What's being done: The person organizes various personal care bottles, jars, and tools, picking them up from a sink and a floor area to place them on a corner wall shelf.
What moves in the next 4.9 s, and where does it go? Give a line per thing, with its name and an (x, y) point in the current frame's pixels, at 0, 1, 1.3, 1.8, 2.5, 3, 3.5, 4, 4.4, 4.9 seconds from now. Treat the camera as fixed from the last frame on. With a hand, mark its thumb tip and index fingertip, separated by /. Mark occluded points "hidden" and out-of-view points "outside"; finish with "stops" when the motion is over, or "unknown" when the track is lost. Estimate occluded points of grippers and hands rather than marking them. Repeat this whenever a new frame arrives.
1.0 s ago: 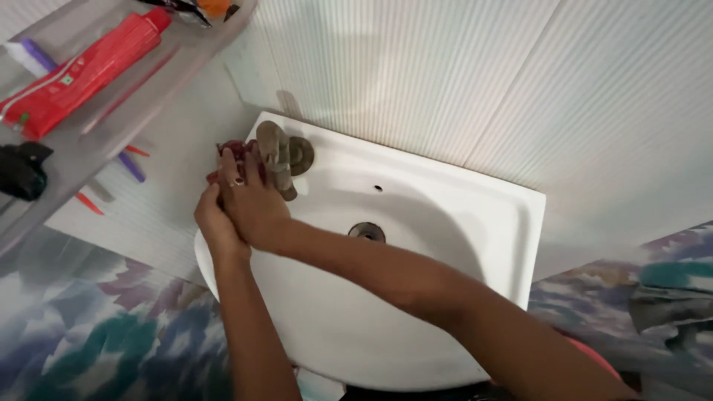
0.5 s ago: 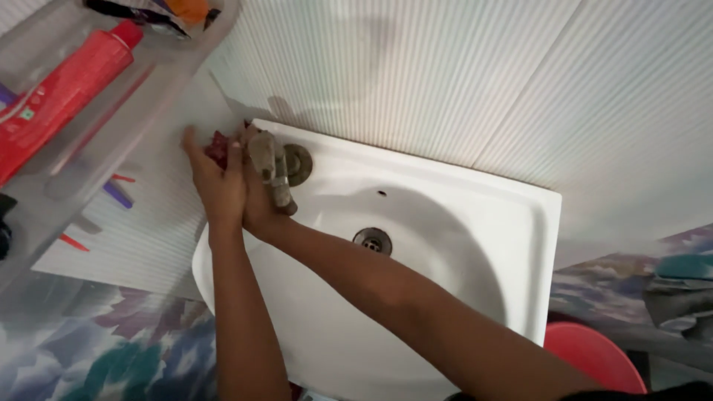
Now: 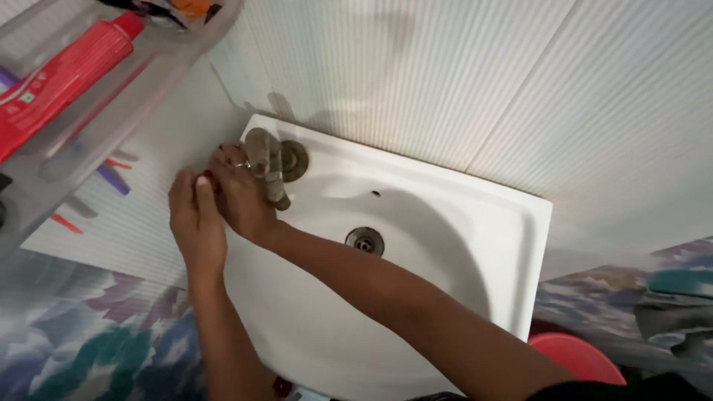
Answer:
dark red patterned cloth: (214, 178) (227, 277) (275, 321) (334, 300) (309, 240) (325, 219) (348, 185) (349, 156) (397, 157) (476, 185)
left hand: (202, 182)/(190, 169) (222, 300)/(211, 280) (293, 334)/(282, 320) (336, 326)/(320, 308) (279, 234)/(283, 223) (286, 231)/(283, 222) (351, 217)/(336, 201) (376, 186)/(330, 171) (412, 186)/(381, 168) (493, 209)/(460, 189)
right hand: (210, 184)/(206, 172) (216, 303)/(207, 298) (283, 329)/(274, 324) (333, 288)/(327, 277) (318, 248)/(306, 235) (333, 242)/(317, 228) (345, 230)/(328, 211) (343, 195)/(325, 172) (383, 195)/(369, 171) (460, 224)/(446, 208)

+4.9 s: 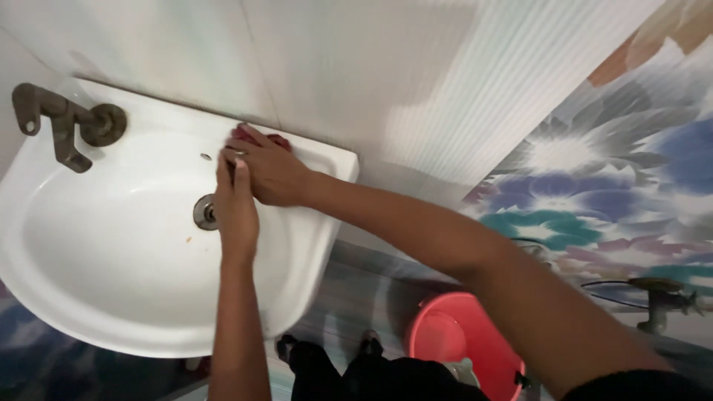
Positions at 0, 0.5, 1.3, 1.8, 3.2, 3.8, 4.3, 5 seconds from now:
dark red patterned cloth: (256, 144) (286, 146) (319, 199) (315, 302) (111, 319) (4, 248) outside (101, 300)
left hand: (240, 162)/(225, 148) (272, 165)/(262, 151) (320, 209)/(318, 192) (281, 316)/(286, 299) outside/(22, 320) outside outside (50, 310)/(46, 312)
right hand: (245, 184)/(228, 170) (275, 187)/(262, 180) (302, 231)/(295, 207) (268, 335)/(268, 325) (125, 368)/(86, 345) outside outside (103, 356)/(57, 341)

